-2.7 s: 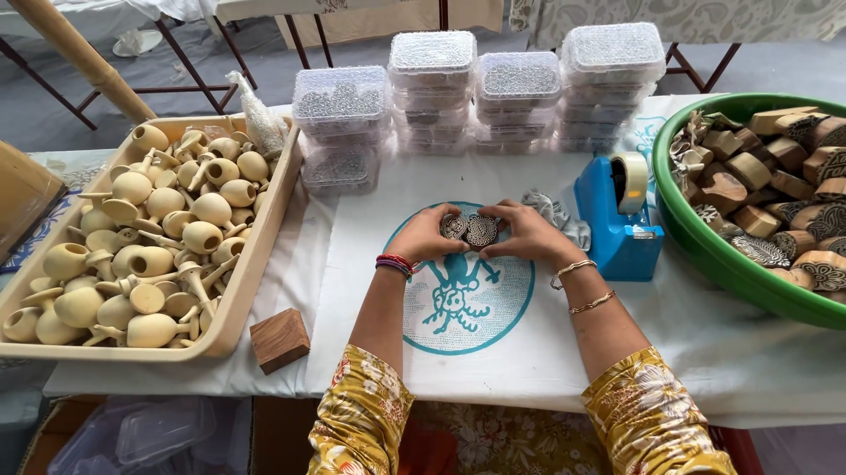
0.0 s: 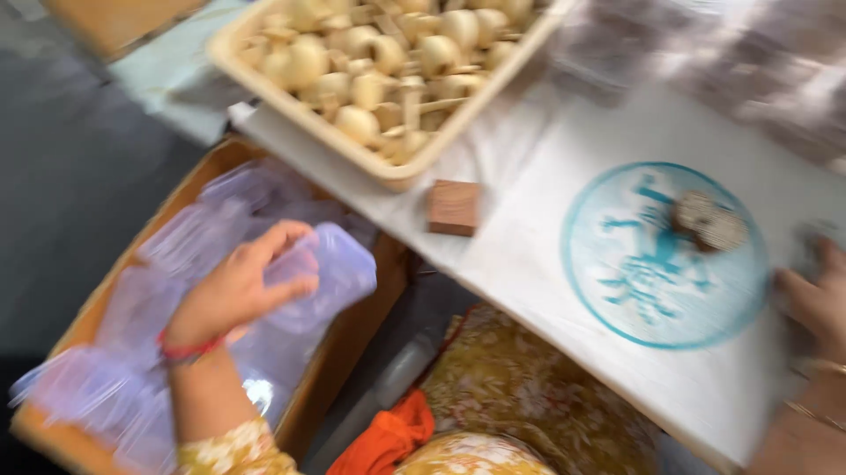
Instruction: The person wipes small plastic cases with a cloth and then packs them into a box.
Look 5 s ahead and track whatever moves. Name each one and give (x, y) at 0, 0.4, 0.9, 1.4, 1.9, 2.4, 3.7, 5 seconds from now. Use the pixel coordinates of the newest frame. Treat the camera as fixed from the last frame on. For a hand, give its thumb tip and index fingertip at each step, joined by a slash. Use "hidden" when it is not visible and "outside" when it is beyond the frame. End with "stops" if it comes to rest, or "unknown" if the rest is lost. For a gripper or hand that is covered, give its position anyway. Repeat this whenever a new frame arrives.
small translucent plastic case: (321, 274) (646, 203) (655, 153) (739, 159) (773, 177) (787, 185) (759, 171) (750, 147)
small grey wiping cloth: (813, 251) (795, 245) (794, 243) outside (714, 189) (747, 169) outside (776, 162)
left hand: (318, 281)/(312, 238) (614, 225)/(651, 177) (613, 192)/(650, 109) (703, 201)/(728, 115) (711, 211)/(762, 122) (732, 226)/(780, 124) (743, 153)/(755, 135) (727, 131)/(738, 115)

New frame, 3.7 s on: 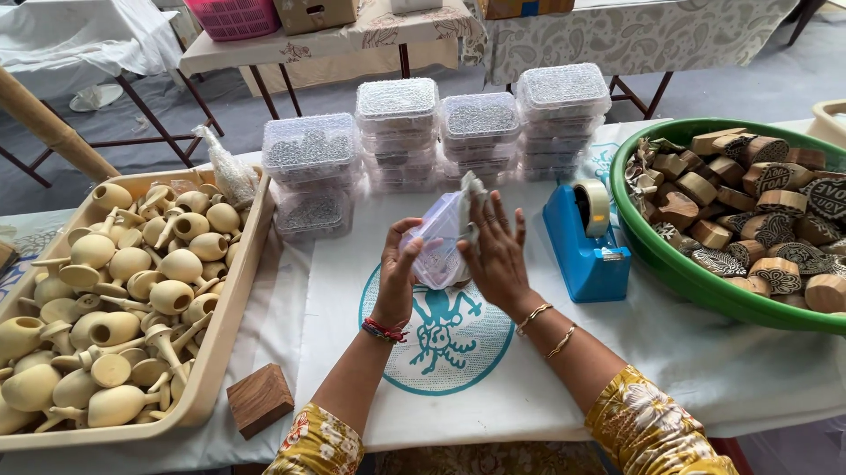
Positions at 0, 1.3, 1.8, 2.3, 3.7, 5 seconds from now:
small translucent plastic case: (438, 241) (422, 231) (452, 248) (462, 254) (441, 255) (426, 236)
small grey wiping cloth: (471, 205) (457, 224) (493, 242) (491, 240) (480, 228) (416, 282)
left hand: (416, 242)/(421, 221) (399, 235)/(404, 217) (430, 250)/(434, 228) (447, 254)/(446, 233) (413, 243)/(423, 227) (387, 235)/(402, 220)
right hand: (457, 248)/(468, 201) (448, 253)/(457, 214) (462, 238)/(486, 222) (468, 235)/(497, 220) (457, 245)/(463, 212) (430, 281)/(425, 256)

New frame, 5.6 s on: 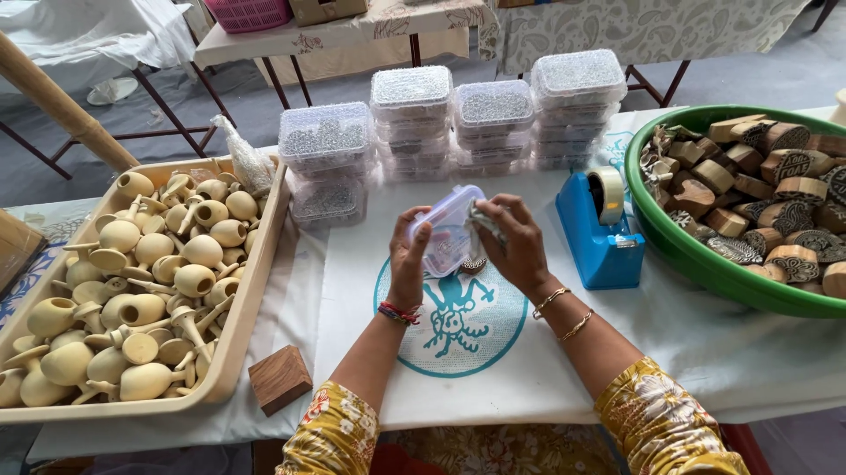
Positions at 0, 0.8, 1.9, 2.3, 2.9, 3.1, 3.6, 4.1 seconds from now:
small translucent plastic case: (446, 231) (455, 243) (452, 230) (455, 252) (461, 242) (465, 242) (463, 239) (444, 218)
small grey wiping cloth: (481, 227) (487, 217) (453, 262) (470, 233) (488, 226) (497, 219) (495, 218) (488, 225)
left hand: (427, 226)/(431, 210) (443, 239)/(443, 220) (413, 224)/(428, 212) (447, 239)/(453, 223) (462, 254)/(455, 219) (462, 252)/(454, 217) (460, 253)/(452, 216) (430, 236)/(420, 199)
right hand: (474, 228)/(475, 204) (475, 226)/(478, 203) (447, 268)/(446, 248) (466, 240)/(466, 219) (483, 226)/(481, 208) (487, 221)/(487, 202) (487, 222)/(487, 203) (483, 226)/(483, 205)

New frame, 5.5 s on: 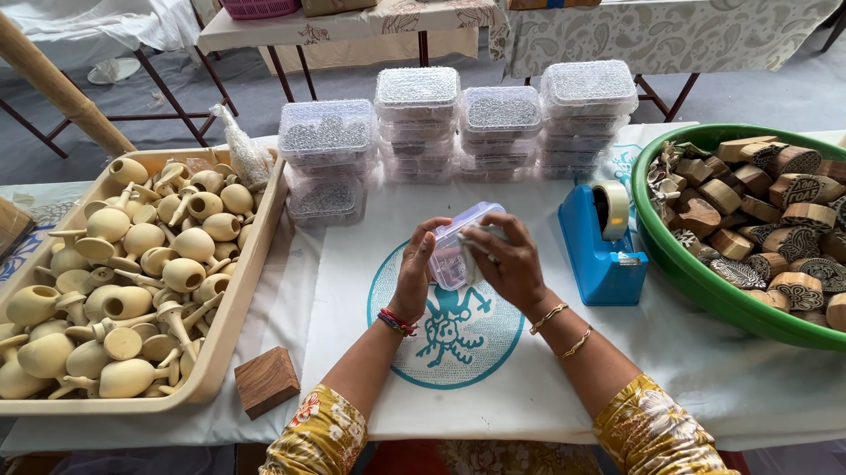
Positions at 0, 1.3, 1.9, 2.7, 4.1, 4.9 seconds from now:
small translucent plastic case: (460, 245) (462, 247) (444, 225) (447, 225) (461, 243) (448, 228)
small grey wiping cloth: (475, 253) (506, 235) (473, 256) (447, 282) (485, 253) (487, 247)
left hand: (428, 239)/(449, 224) (433, 242)/(449, 226) (398, 228)/(418, 206) (403, 230)/(421, 208) (439, 249)/(451, 229) (414, 235)/(425, 212)
right hand: (465, 253)/(461, 237) (494, 224)/(496, 217) (463, 252)/(465, 242) (440, 280)/(439, 268) (464, 250)/(469, 239) (476, 239)/(481, 233)

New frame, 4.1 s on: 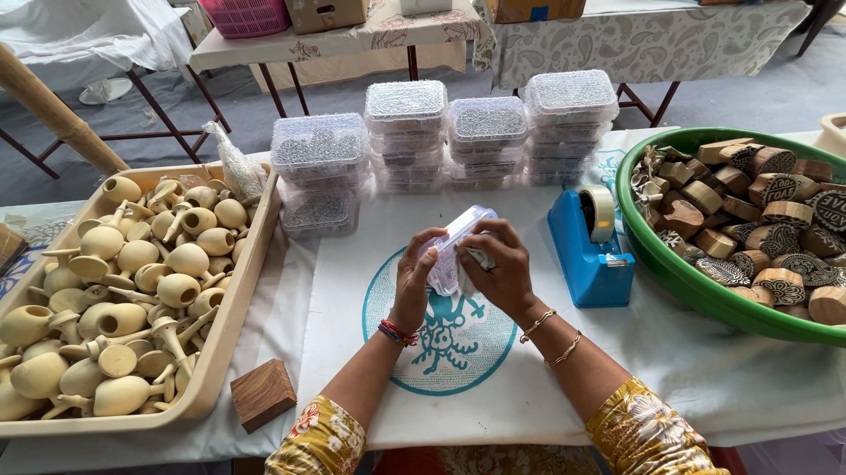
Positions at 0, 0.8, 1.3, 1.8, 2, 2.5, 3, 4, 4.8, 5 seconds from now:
small translucent plastic case: (453, 248) (440, 234) (436, 223) (460, 225) (469, 224) (437, 229) (449, 238) stops
small grey wiping cloth: (477, 257) (479, 252) (443, 263) (502, 238) (524, 229) (503, 218) (478, 229) (443, 264) (478, 249) (490, 242)
left hand: (432, 255)/(444, 235) (407, 242)/(417, 220) (395, 240)/(410, 212) (435, 255)/(420, 209) (443, 257)/(396, 201) (439, 250)/(421, 223) (452, 260)/(437, 231) (452, 262)/(440, 234) stops
right hand: (457, 255)/(461, 244) (469, 244)/(473, 239) (435, 276)/(436, 253) (455, 268)/(472, 205) (494, 260)/(497, 209) (491, 226)/(492, 205) (475, 240)/(469, 229) (441, 272)/(438, 256) (463, 253)/(464, 240) (474, 242)/(477, 231)

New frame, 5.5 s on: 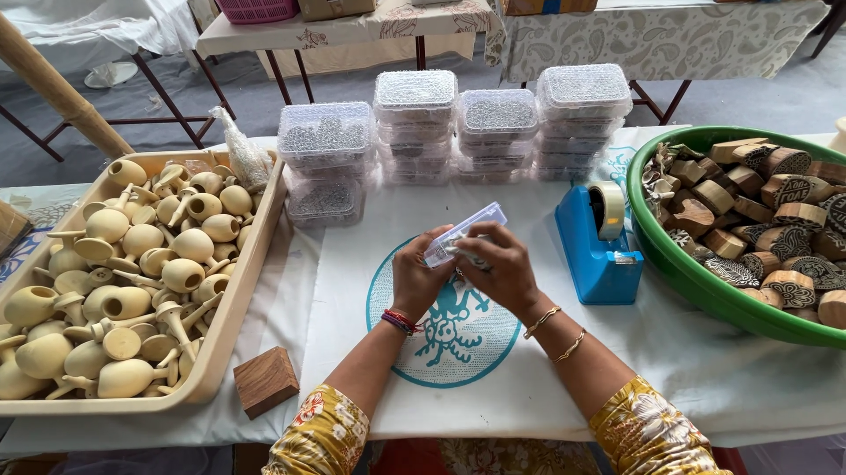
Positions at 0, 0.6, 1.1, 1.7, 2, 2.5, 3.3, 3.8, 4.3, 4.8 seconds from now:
small grey wiping cloth: (465, 253) (459, 250) (455, 258) (459, 255) (493, 237) (513, 223) (478, 254) (481, 251) (497, 240) (501, 236)
right hand: (456, 261)/(456, 244) (453, 264)/(453, 249) (452, 268)/(451, 253) (454, 264)/(454, 249) (479, 240)/(481, 228) (506, 226)/(500, 196) (471, 251)/(468, 238) (467, 254)/(465, 241) (475, 237)/(475, 227) (480, 234)/(481, 224)

